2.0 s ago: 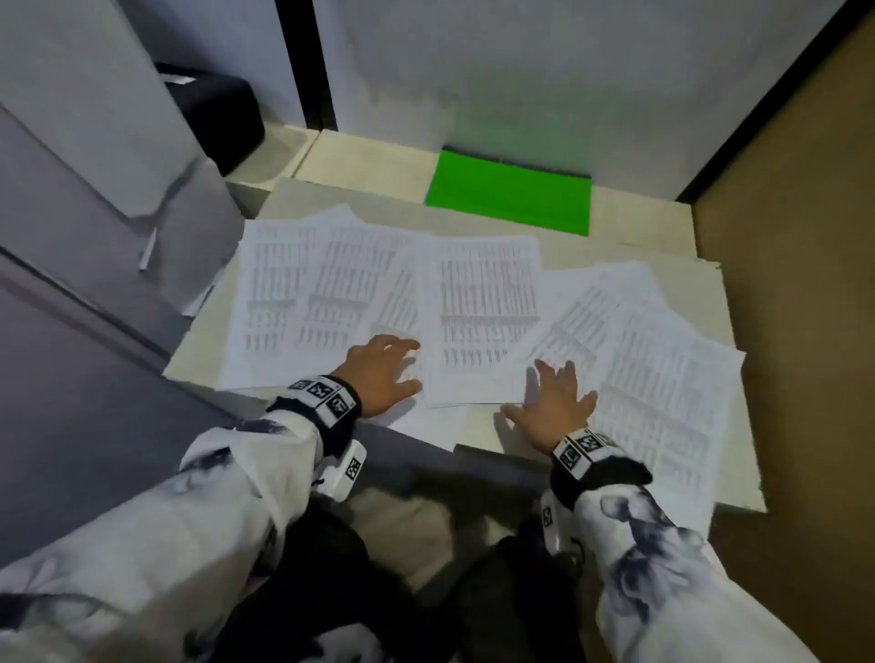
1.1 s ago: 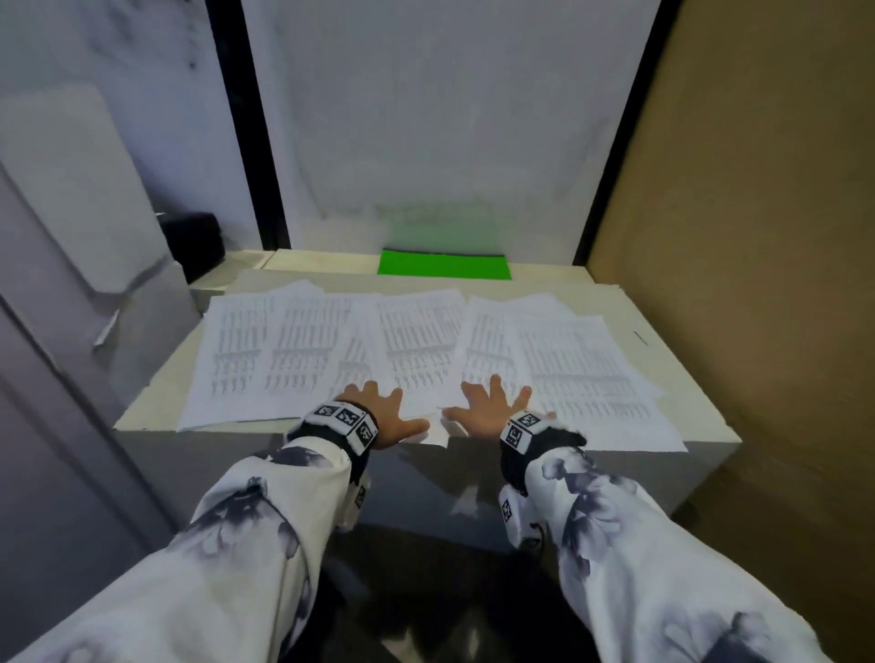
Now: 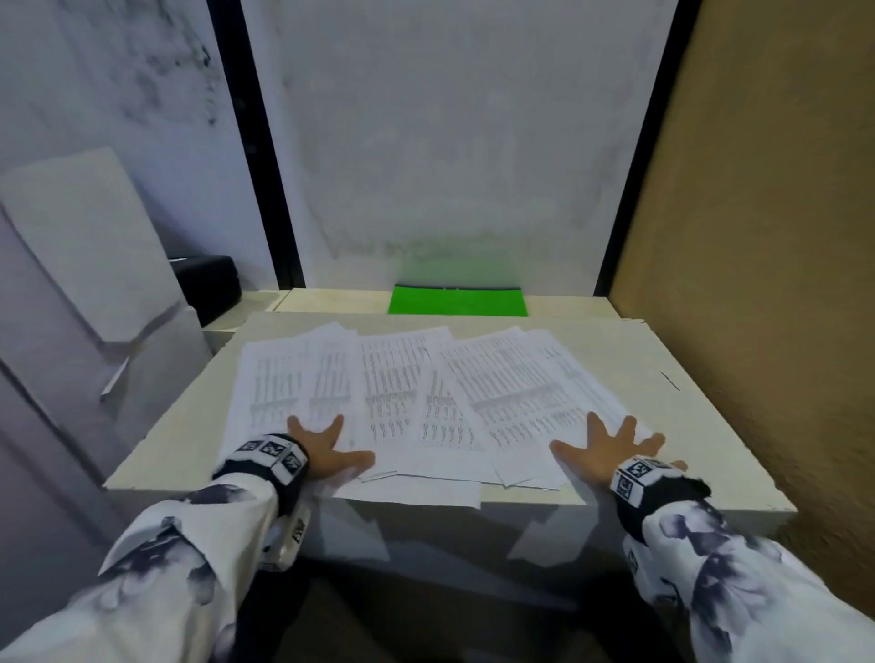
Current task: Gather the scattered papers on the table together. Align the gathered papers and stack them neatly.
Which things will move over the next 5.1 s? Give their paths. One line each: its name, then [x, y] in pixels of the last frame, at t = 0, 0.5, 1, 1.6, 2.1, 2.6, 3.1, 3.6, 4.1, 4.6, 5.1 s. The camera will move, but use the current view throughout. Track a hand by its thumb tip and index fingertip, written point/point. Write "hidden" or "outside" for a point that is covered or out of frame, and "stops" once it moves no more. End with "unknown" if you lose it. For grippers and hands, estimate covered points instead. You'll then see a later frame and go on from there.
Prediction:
stack of printed papers: [472, 403] [467, 406] [452, 403] [418, 411] [407, 421] [407, 420] [415, 395] [421, 442] [429, 426] [477, 432] [470, 437]
printed paper sheet: [577, 396] [554, 385] [545, 389] [558, 376] [550, 396] [544, 389] [539, 354] [568, 328] stops
bunch of printed sheets: [349, 396] [363, 387] [359, 398] [395, 323] [366, 357] stops
bunch of printed sheets: [271, 396] [289, 382] [300, 374] [312, 327] stops
left hand: [372, 456]/[337, 411] [329, 426]/[278, 399] [357, 449]/[327, 413] [378, 434]/[368, 402] [366, 433]/[362, 407] [353, 428]/[363, 406] [363, 370]/[356, 333] [372, 431]/[376, 393] [384, 385]/[389, 336] [429, 399]/[425, 373] [430, 391]/[400, 369]
right hand: [550, 440]/[593, 415] [550, 434]/[598, 426] [501, 446]/[537, 431] [477, 425]/[503, 408] [544, 438]/[613, 420] [550, 433]/[602, 416] [507, 403]/[524, 440] [473, 438]/[466, 427] [470, 390]/[467, 408] [526, 402]/[518, 367] [512, 422]/[502, 411]

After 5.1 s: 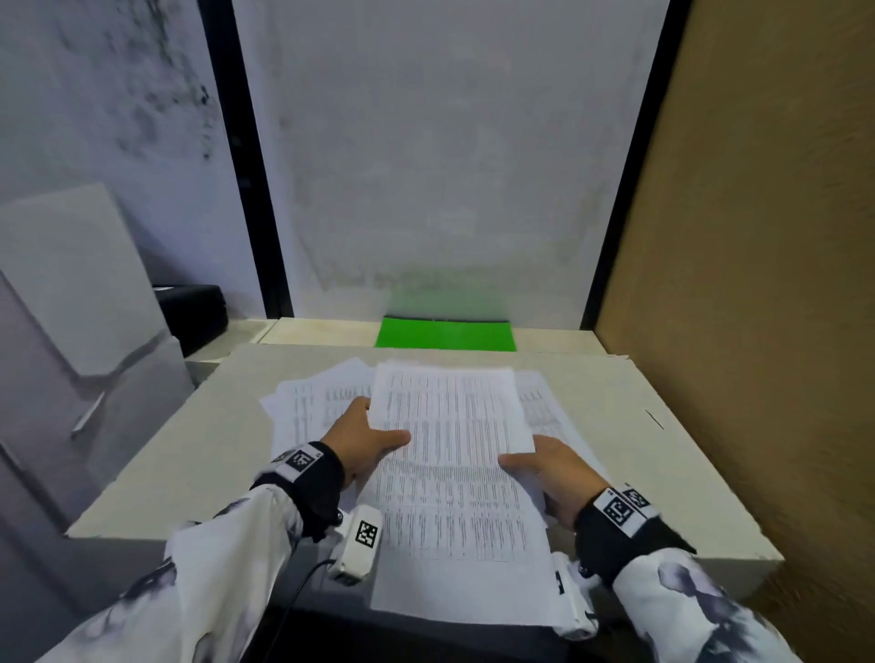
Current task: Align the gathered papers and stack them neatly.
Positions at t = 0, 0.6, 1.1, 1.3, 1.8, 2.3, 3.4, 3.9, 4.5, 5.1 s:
stack of printed papers: [454, 481] [456, 490] [454, 479] [473, 437] [591, 468] [662, 476] [552, 505] [548, 497] [544, 500] [529, 499]
printed paper sheet: [547, 417] [547, 417] [547, 417] [547, 417] [488, 401] [515, 466] [553, 491] [542, 483] [543, 485] [535, 481]
bunch of printed sheets: [335, 403] [335, 403] [335, 403] [335, 403] [335, 403] [335, 403] [335, 403] [363, 441] [419, 460] [415, 331]
left hand: [414, 433]/[384, 408] [407, 463]/[391, 470] [405, 479]/[396, 445] [413, 443]/[408, 401] [508, 455]/[504, 458] [487, 562]/[478, 489] [482, 563]/[517, 515] [337, 452]/[270, 423] [371, 449]/[354, 447] [362, 341]/[358, 306]
right hand: [497, 466]/[487, 454] [504, 465]/[513, 492] [505, 484]/[494, 470] [509, 471]/[502, 425] [634, 490]/[610, 434] [705, 507]/[686, 436] [564, 467]/[556, 466] [589, 500]/[574, 472] [575, 508]/[562, 474] [572, 506]/[559, 472]

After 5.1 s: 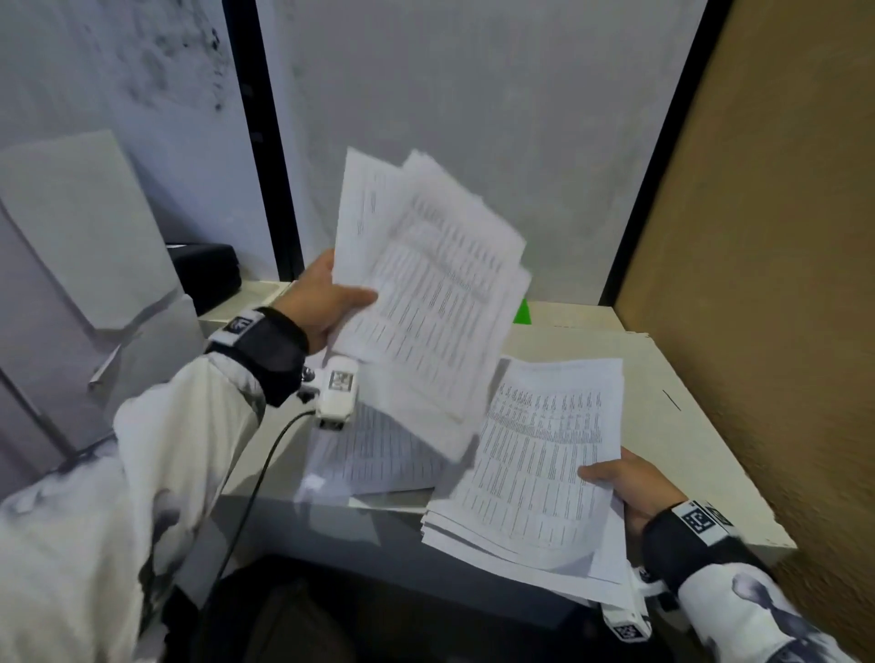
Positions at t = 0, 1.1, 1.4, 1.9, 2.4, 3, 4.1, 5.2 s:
stack of printed papers: [536, 472] [535, 471] [525, 465] [573, 482] [559, 483] [558, 478] [569, 488] [575, 472]
bunch of printed sheets: [427, 294] [487, 452] [488, 444] [543, 461] [537, 452] [547, 451] [566, 471] hidden
bunch of printed sheets: [376, 451] [387, 381] [403, 378] [432, 408] [449, 385] [469, 369] [441, 421] [550, 467]
left hand: [372, 303]/[369, 267] [386, 412]/[318, 369] [397, 426]/[359, 392] [416, 416]/[375, 407] [457, 416]/[420, 397] [475, 402]/[431, 377] [441, 395]/[434, 397] [498, 431]/[498, 420]
right hand: [580, 481]/[568, 447] [581, 478]/[572, 467] [557, 467]/[565, 455] [637, 489]/[638, 489] [625, 493]/[624, 482] [625, 494]/[624, 483] [637, 487]/[639, 489] [636, 472]/[622, 454]

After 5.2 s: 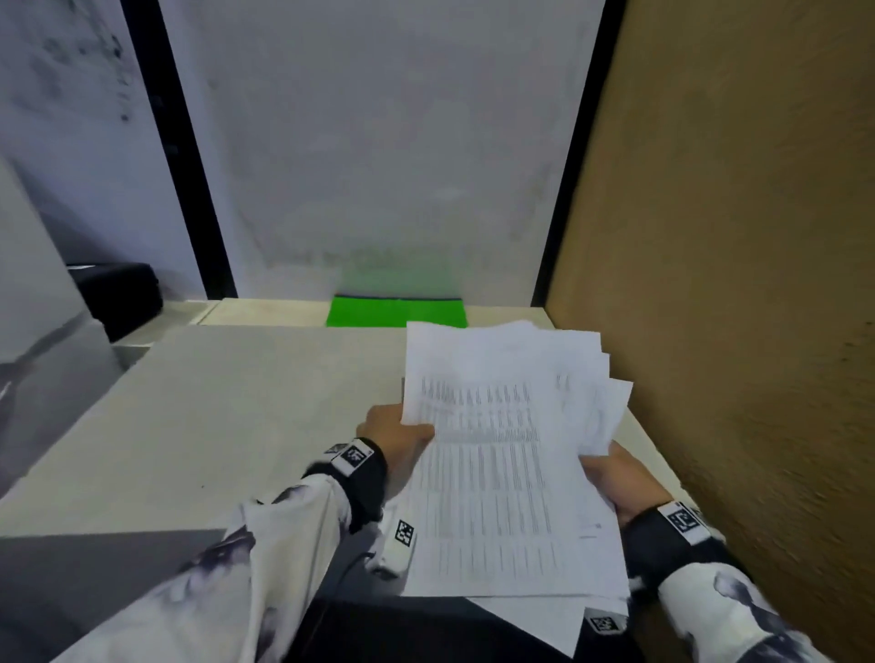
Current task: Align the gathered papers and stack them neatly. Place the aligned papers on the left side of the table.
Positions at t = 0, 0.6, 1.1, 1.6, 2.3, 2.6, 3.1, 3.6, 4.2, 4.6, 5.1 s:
stack of printed papers: [506, 465] [424, 353] [398, 356] [390, 344] [386, 356] [380, 354] [391, 355] [379, 355] [386, 356] [387, 330] [382, 323]
left hand: [432, 433]/[433, 423] [370, 353]/[356, 309] [341, 344]/[307, 311] [332, 349]/[303, 312] [305, 354]/[309, 333] [306, 292]/[298, 274] [325, 349]/[323, 337] [309, 285]/[297, 226] [327, 379]/[326, 363] [310, 371]/[313, 354] [305, 409]/[309, 390]
right hand: [558, 458]/[547, 442] [481, 372]/[483, 348] [445, 361]/[457, 334] [443, 354]/[445, 326] [447, 380]/[443, 347] [446, 327]/[446, 298] [444, 362]/[444, 339] [454, 286]/[447, 233] [435, 390]/[425, 365] [438, 385]/[426, 361] [426, 411]/[419, 377]

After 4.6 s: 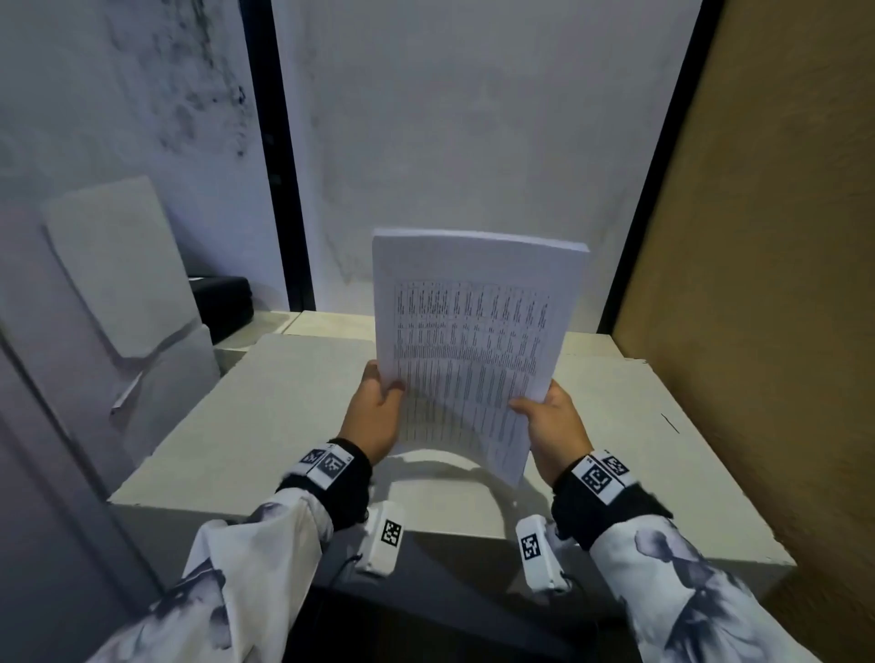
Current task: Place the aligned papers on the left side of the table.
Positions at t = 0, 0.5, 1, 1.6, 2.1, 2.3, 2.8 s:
stack of printed papers: [469, 349] [462, 341] [463, 367] [321, 426] [298, 421] [296, 419] [287, 417]
left hand: [397, 382]/[400, 367] [387, 417]/[391, 400] [395, 446]/[398, 417] [230, 471]/[236, 473] [216, 481]/[219, 479] [210, 476]/[213, 473] [209, 461]/[188, 472]
right hand: [515, 405]/[504, 380] [501, 429]/[495, 396] [507, 472]/[497, 429] [354, 490]/[346, 472] [345, 486]/[343, 471] [340, 481]/[331, 477] [319, 480]/[325, 488]

